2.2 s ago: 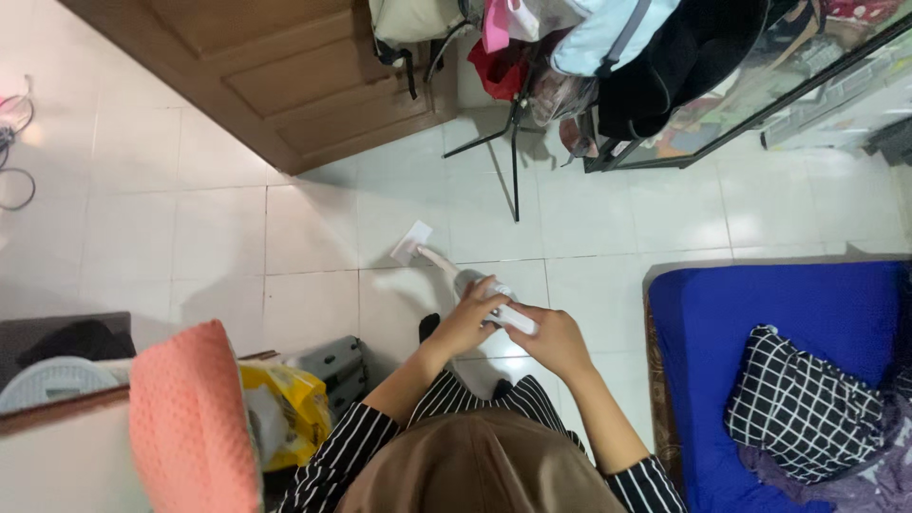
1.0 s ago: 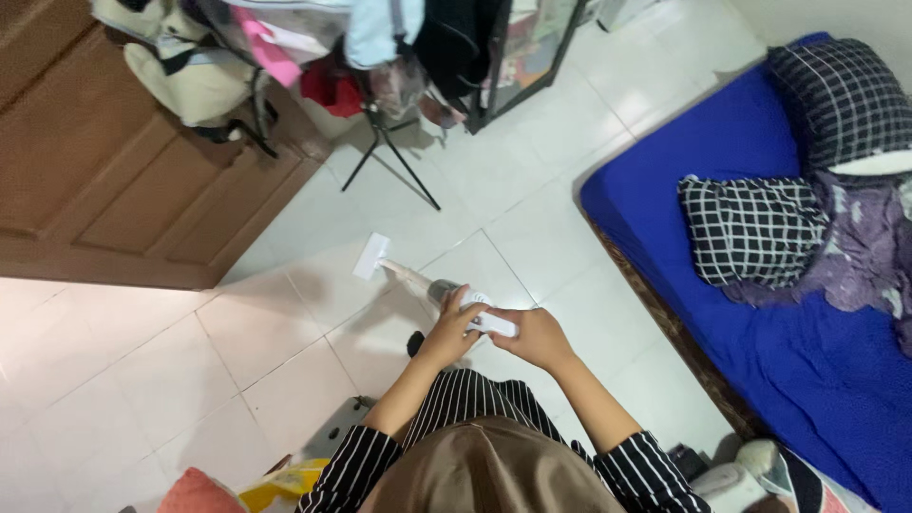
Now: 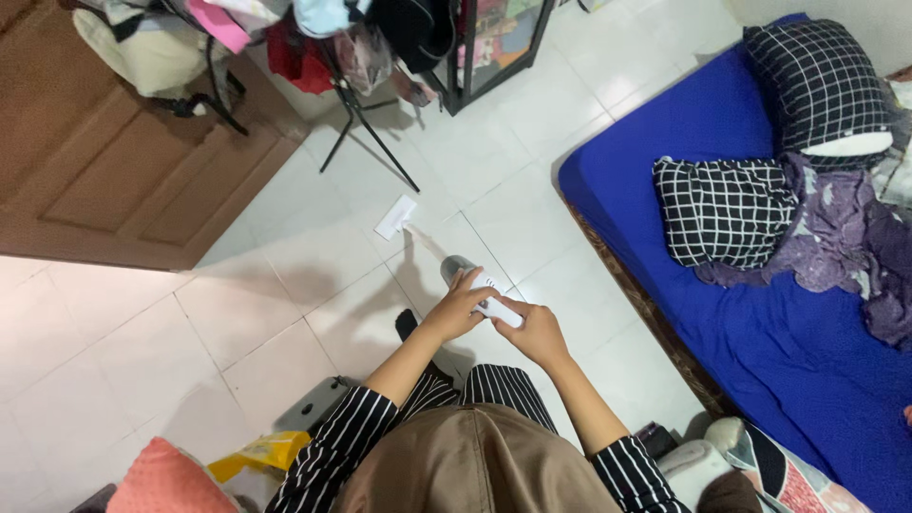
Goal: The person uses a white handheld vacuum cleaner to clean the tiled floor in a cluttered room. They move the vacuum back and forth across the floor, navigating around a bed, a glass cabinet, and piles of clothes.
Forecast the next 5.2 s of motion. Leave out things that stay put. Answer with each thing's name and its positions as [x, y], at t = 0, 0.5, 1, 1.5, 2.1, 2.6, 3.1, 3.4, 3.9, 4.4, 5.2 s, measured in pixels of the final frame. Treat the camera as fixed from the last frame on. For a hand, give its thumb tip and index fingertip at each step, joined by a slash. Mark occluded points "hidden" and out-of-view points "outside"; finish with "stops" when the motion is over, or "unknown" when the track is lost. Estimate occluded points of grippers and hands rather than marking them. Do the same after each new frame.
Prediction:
white handheld stick vacuum cleaner: [455, 269] [389, 218] [377, 206] [416, 243] [477, 288] [526, 298] [531, 269] [524, 228] [476, 175] [462, 153] [540, 262]
left hand: [479, 316]/[497, 296] [413, 267]/[430, 247] [401, 259]/[418, 237] [438, 292]/[455, 271] [504, 332]/[521, 311] [548, 344]/[568, 324] [555, 314]/[574, 293] [541, 275]/[566, 254] [493, 229]/[514, 213] [471, 213]/[491, 199] [557, 310]/[576, 288]
right hand: [494, 323]/[499, 299] [417, 267]/[427, 243] [403, 257]/[415, 234] [446, 294]/[455, 270] [520, 340]/[524, 314] [570, 354]/[575, 330] [577, 316]/[586, 298] [573, 265]/[575, 255] [515, 215]/[518, 214] [487, 215]/[490, 181] [588, 331]/[579, 299]

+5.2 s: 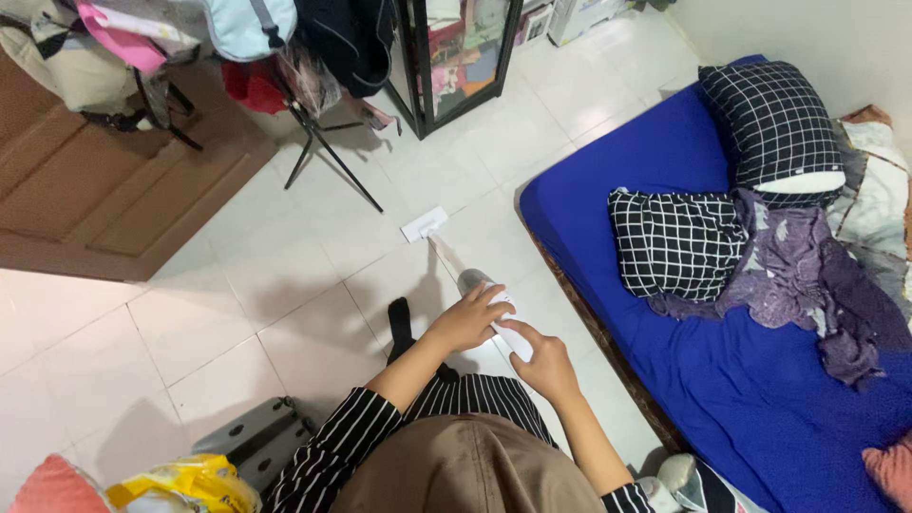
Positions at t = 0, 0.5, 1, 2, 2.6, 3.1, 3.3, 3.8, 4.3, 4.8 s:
white handheld stick vacuum cleaner: [472, 282] [457, 276] [403, 190] [438, 255] [414, 308] [329, 246] [306, 219] [298, 201] [352, 263] [449, 322]
left hand: [492, 331]/[511, 309] [472, 325]/[492, 308] [417, 246]/[438, 226] [461, 304]/[475, 283] [439, 346]/[454, 322] [356, 287]/[369, 267] [331, 267]/[346, 248] [326, 252]/[336, 232] [382, 309]/[395, 287] [477, 357]/[492, 343]
right hand: [512, 355]/[504, 321] [493, 352]/[485, 318] [430, 260]/[423, 227] [474, 328]/[465, 295] [460, 369]/[443, 343] [361, 306]/[348, 281] [333, 283]/[321, 255] [326, 267]/[316, 240] [391, 328]/[378, 302] [495, 386]/[486, 355]

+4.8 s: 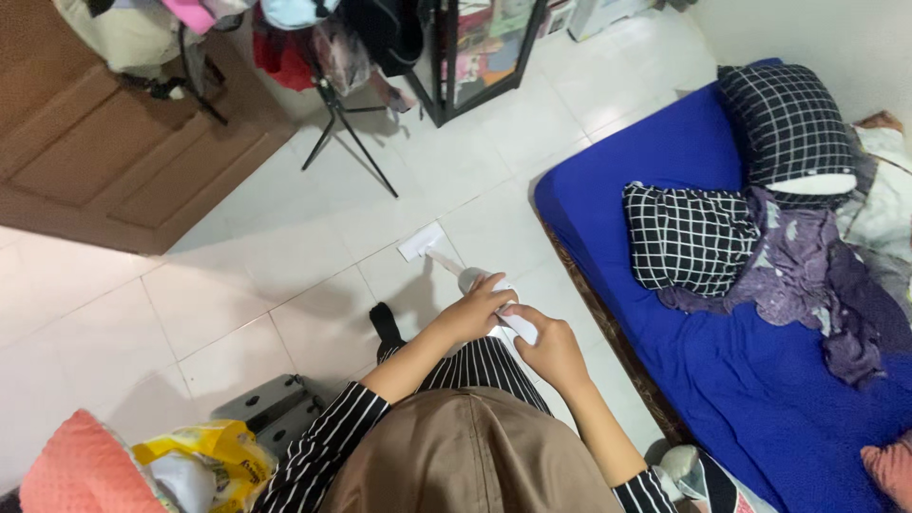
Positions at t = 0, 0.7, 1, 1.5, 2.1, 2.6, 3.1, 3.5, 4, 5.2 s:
white handheld stick vacuum cleaner: [473, 281] [483, 199] [473, 163] [523, 169] [528, 157] [556, 112] [625, 83] [628, 58] [621, 17] [686, 22]
left hand: [497, 320]/[512, 306] [486, 247]/[507, 239] [475, 214]/[496, 206] [518, 224]/[540, 220] [516, 206]/[545, 204] [533, 164]/[561, 161] [601, 138]/[634, 128] [605, 115]/[633, 105] [593, 74]/[622, 64] [663, 89]/[692, 76]
right hand: [518, 340]/[510, 309] [506, 263]/[503, 235] [493, 224]/[491, 198] [528, 228]/[538, 202] [524, 216]/[536, 192] [544, 170]/[557, 145] [621, 124]/[636, 99] [633, 99]/[642, 77] [618, 70]/[624, 48] [700, 57]/[711, 34]

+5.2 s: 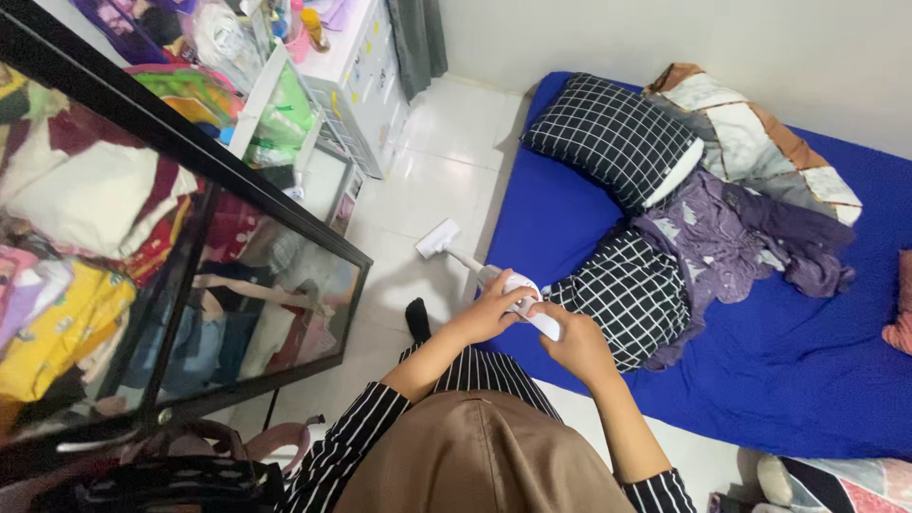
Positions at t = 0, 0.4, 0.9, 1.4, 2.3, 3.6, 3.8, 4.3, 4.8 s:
white handheld stick vacuum cleaner: [492, 278] [513, 299] [497, 276] [440, 200] [489, 188] [489, 90] [493, 81] [499, 84] [489, 86]
left hand: [522, 321]/[535, 296] [532, 342]/[551, 320] [514, 323]/[533, 301] [452, 253]/[469, 230] [497, 245]/[521, 224] [486, 139]/[508, 117] [493, 133]/[516, 110] [505, 136]/[527, 111] [489, 137]/[512, 120]
right hand: [542, 338]/[531, 311] [558, 368]/[548, 339] [539, 343]/[531, 323] [474, 259]/[464, 239] [510, 253]/[511, 227] [498, 138]/[500, 115] [506, 130]/[507, 106] [516, 131]/[518, 109] [504, 138]/[505, 114]

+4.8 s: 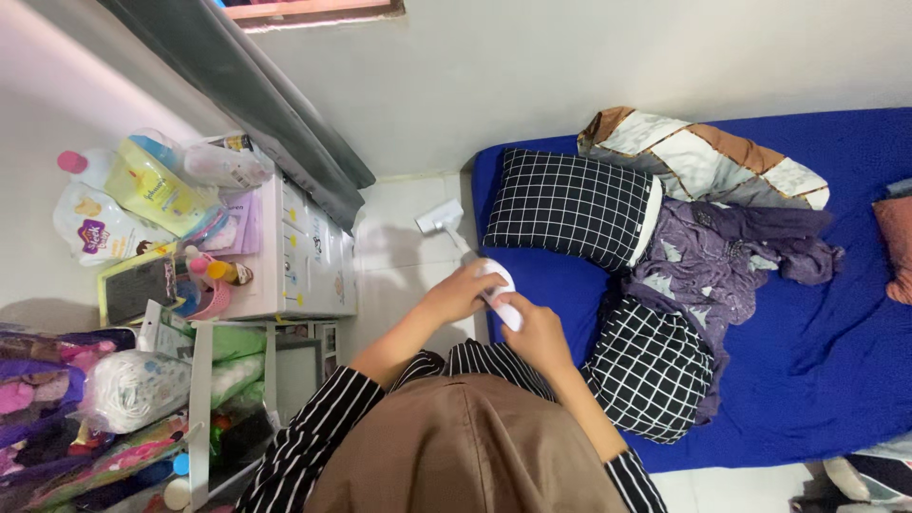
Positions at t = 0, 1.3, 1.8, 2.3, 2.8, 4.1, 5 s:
white handheld stick vacuum cleaner: [473, 262] [443, 257] [423, 258] [414, 256] [418, 255] [418, 252] [426, 283]
left hand: [483, 302]/[504, 283] [469, 301]/[482, 273] [457, 298]/[468, 270] [450, 295]/[458, 267] [451, 295]/[460, 268] [448, 291]/[454, 259] [453, 325]/[462, 294]
right hand: [504, 324]/[498, 299] [488, 315]/[476, 292] [472, 311]/[460, 293] [461, 307]/[448, 289] [459, 305]/[449, 285] [459, 304]/[446, 284] [469, 344]/[456, 323]

